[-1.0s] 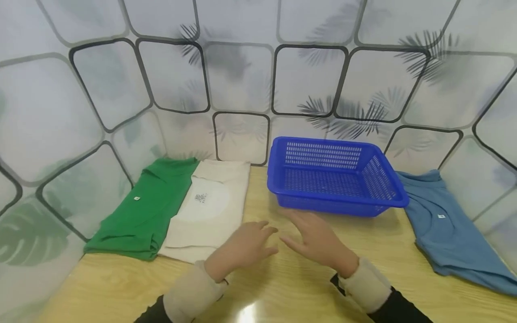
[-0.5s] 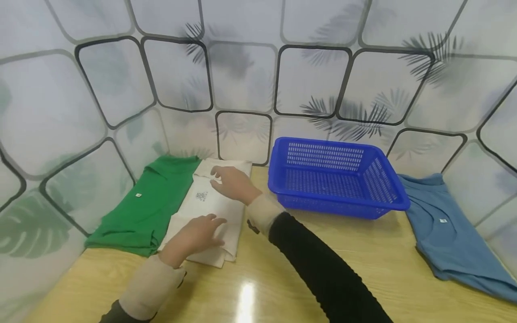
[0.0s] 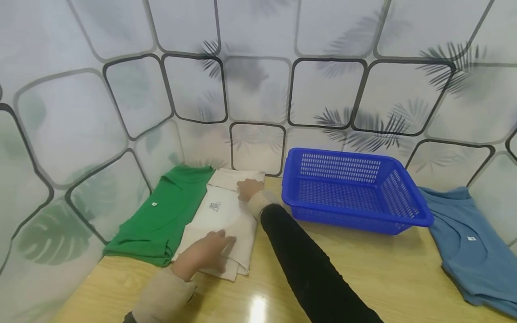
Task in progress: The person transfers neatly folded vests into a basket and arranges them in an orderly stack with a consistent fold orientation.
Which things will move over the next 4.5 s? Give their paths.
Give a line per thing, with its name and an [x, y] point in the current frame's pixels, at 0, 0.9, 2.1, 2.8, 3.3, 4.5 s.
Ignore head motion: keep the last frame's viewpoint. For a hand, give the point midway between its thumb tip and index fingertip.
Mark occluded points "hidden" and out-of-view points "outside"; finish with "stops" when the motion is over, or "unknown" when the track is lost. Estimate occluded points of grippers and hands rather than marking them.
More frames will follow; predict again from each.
cream folded vest: [224, 216] [230, 220] [230, 221] [238, 215] [240, 210] [278, 164]
left hand: [228, 254] [228, 257] [222, 252] [211, 226] [218, 222] [233, 157]
right hand: [239, 192] [245, 182] [248, 181] [256, 178] [257, 178] [326, 133]

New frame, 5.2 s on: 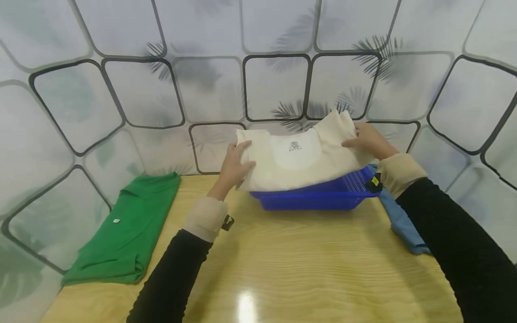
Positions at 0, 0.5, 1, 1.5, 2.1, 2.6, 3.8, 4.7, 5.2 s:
cream folded vest: [297, 160] [310, 168] [310, 175] [307, 176] [307, 175] [296, 179] stops
green folded vest: [128, 227] [128, 227] [128, 227] [128, 227] [128, 227] [128, 227] [137, 233] [178, 213] [178, 217]
left hand: [252, 152] [270, 161] [271, 171] [266, 177] [270, 174] [268, 157] [160, 212] [194, 227] [143, 243]
right hand: [344, 137] [357, 155] [345, 158] [342, 176] [342, 177] [337, 159] [186, 194] [199, 195] [215, 194]

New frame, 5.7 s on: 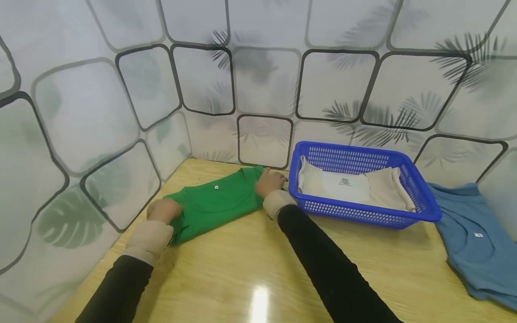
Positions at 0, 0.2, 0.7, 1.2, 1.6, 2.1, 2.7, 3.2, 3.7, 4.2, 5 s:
green folded vest: [220, 200] [220, 200] [220, 201] [215, 191] [229, 163] [277, 141] [335, 146] [352, 171] [351, 184] [347, 185] [346, 187]
left hand: [173, 207] [177, 210] [181, 211] [177, 188] [185, 157] [230, 132] [285, 131] [307, 153] [312, 169] [307, 168] [320, 183]
right hand: [263, 174] [265, 179] [261, 184] [255, 167] [275, 136] [334, 118] [405, 133] [411, 162] [402, 175] [396, 176] [380, 188]

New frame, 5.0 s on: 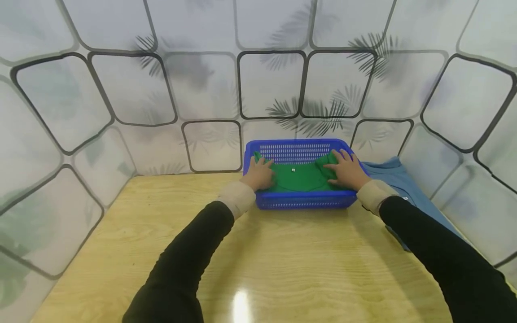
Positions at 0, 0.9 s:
blue folded vest: [414, 197] [408, 207]
left hand: [274, 178] [369, 225]
right hand: [326, 174] [388, 183]

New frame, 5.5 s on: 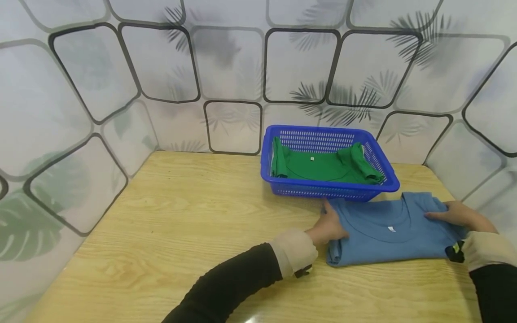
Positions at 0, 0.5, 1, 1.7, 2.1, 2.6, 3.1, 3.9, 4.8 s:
blue folded vest: [391, 233] [394, 235] [409, 227] [406, 216] [389, 172] [348, 152] [328, 151] [322, 165] [323, 164]
left hand: [335, 216] [351, 227] [369, 221] [359, 199] [334, 163] [290, 141] [277, 140] [282, 152] [282, 157]

